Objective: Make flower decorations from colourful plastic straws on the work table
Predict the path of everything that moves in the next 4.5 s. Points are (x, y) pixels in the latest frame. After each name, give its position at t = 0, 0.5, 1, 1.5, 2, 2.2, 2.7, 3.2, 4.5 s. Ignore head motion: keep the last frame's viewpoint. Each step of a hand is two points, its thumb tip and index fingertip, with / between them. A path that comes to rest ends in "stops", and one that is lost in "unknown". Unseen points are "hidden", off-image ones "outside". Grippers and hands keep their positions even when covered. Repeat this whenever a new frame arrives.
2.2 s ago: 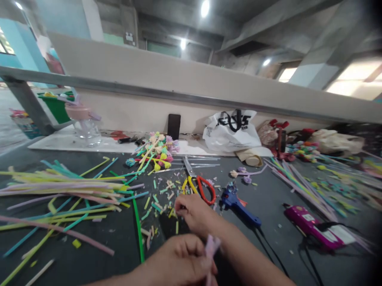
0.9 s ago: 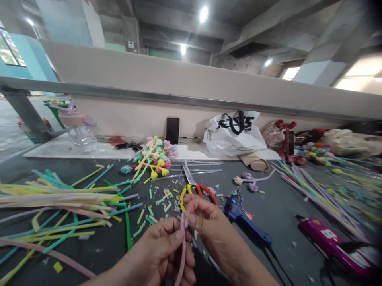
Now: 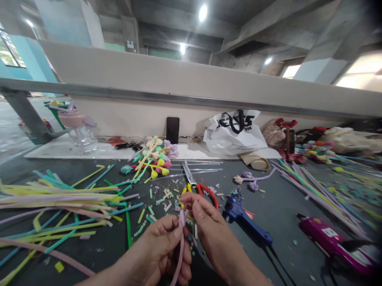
pink fuzzy craft stem: (181, 250) (181, 256) (180, 257) (173, 257) (172, 256) (172, 261) (171, 262) (167, 266) (161, 267)
left hand: (183, 224)/(185, 233) (187, 232)/(189, 243) (186, 229)/(189, 242) (185, 225)/(185, 242) (187, 226)/(188, 246) (187, 229)/(189, 251) (187, 233)/(189, 259) (184, 240)/(186, 262) (187, 231)/(188, 243)
right hand: (193, 205)/(184, 204) (192, 222)/(186, 213) (187, 223)/(191, 221) (181, 219)/(188, 220) (191, 220)/(184, 214) (190, 228)/(185, 221) (189, 228)/(186, 229) (190, 236)/(189, 232) (185, 224)/(189, 231)

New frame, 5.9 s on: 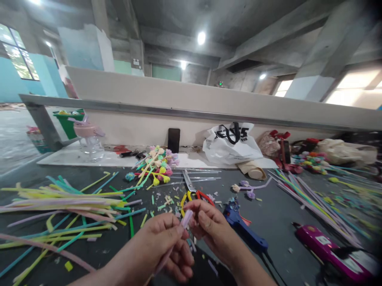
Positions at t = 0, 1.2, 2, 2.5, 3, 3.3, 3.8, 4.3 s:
pink fuzzy craft stem: (168, 253) (182, 226) (175, 214) (173, 221) (147, 277) (142, 280) (142, 278) (145, 271)
left hand: (186, 222)/(186, 236) (179, 232)/(182, 238) unknown
right hand: (199, 213)/(187, 209) (190, 212)/(189, 218) (203, 197)/(203, 200) (200, 199)/(201, 205) (186, 217)/(186, 219) (186, 222)/(185, 224) (184, 218)/(180, 213) (182, 222)/(183, 224)

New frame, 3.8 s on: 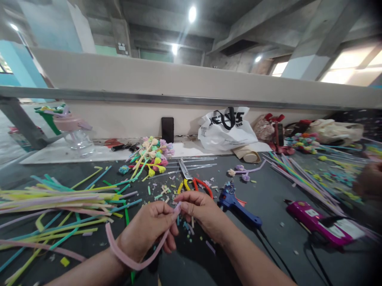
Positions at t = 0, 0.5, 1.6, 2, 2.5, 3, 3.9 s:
pink fuzzy craft stem: (140, 266) (144, 259) (131, 244) (126, 228) (128, 226) (132, 230) (134, 233)
left hand: (183, 209)/(175, 223) (184, 214)/(178, 227) (166, 200)/(164, 211) (155, 186)/(154, 192) (155, 185)/(154, 192) (162, 187)/(161, 201) (164, 192)/(163, 207)
right hand: (181, 206)/(177, 201) (179, 210)/(180, 212) (184, 198)/(183, 194) outside (164, 224)/(161, 224) (175, 193)/(175, 196) (173, 196)/(174, 204)

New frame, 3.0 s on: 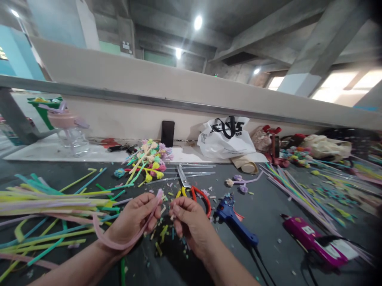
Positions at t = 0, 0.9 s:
right hand: (174, 205)/(174, 207) (171, 207)/(172, 215)

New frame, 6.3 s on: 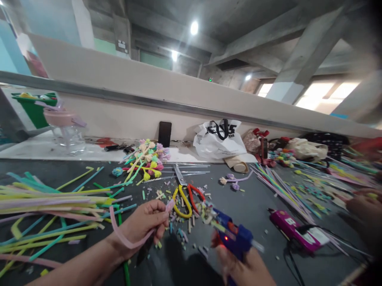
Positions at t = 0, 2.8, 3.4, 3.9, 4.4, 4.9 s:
pink fuzzy craft stem: (135, 245) (128, 236) (133, 245) (134, 246) (134, 251) (135, 252)
blue hot glue gun: (232, 233) (241, 223) stops
left hand: (170, 212)/(165, 218) (162, 203)/(161, 204) (169, 211)/(166, 217) (171, 213)/(167, 217) (173, 218)/(169, 220) (175, 218)/(170, 222)
right hand: (214, 244)/(211, 243) outside (188, 207)/(185, 203) (183, 201)/(184, 202) (178, 208)/(179, 208) (179, 208)/(178, 208)

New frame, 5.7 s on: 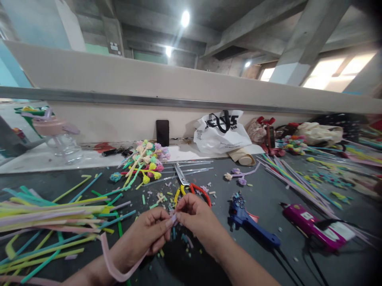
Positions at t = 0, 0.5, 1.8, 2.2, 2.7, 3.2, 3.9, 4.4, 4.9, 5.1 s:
pink fuzzy craft stem: (126, 276) (126, 269) (131, 285) (128, 271) (125, 274) (126, 269) (126, 266) (124, 266) (125, 265) (126, 259)
blue hot glue gun: (251, 222) (251, 222) (251, 222) (251, 222) (244, 218) (231, 233) (202, 266) (207, 263) (202, 266) (224, 246)
left hand: (175, 217)/(169, 231) (169, 214)/(167, 230) (173, 224)/(173, 235) (174, 221)/(172, 241) (168, 218)/(166, 233) (166, 214)/(167, 225) (169, 216)/(167, 228) (170, 217)/(168, 229) (168, 217)/(167, 230) (167, 216)/(164, 227)
right hand: (178, 217)/(180, 209) (194, 212)/(198, 218) (178, 226)/(175, 225) (193, 202)/(189, 192) (253, 231)/(245, 208) unknown

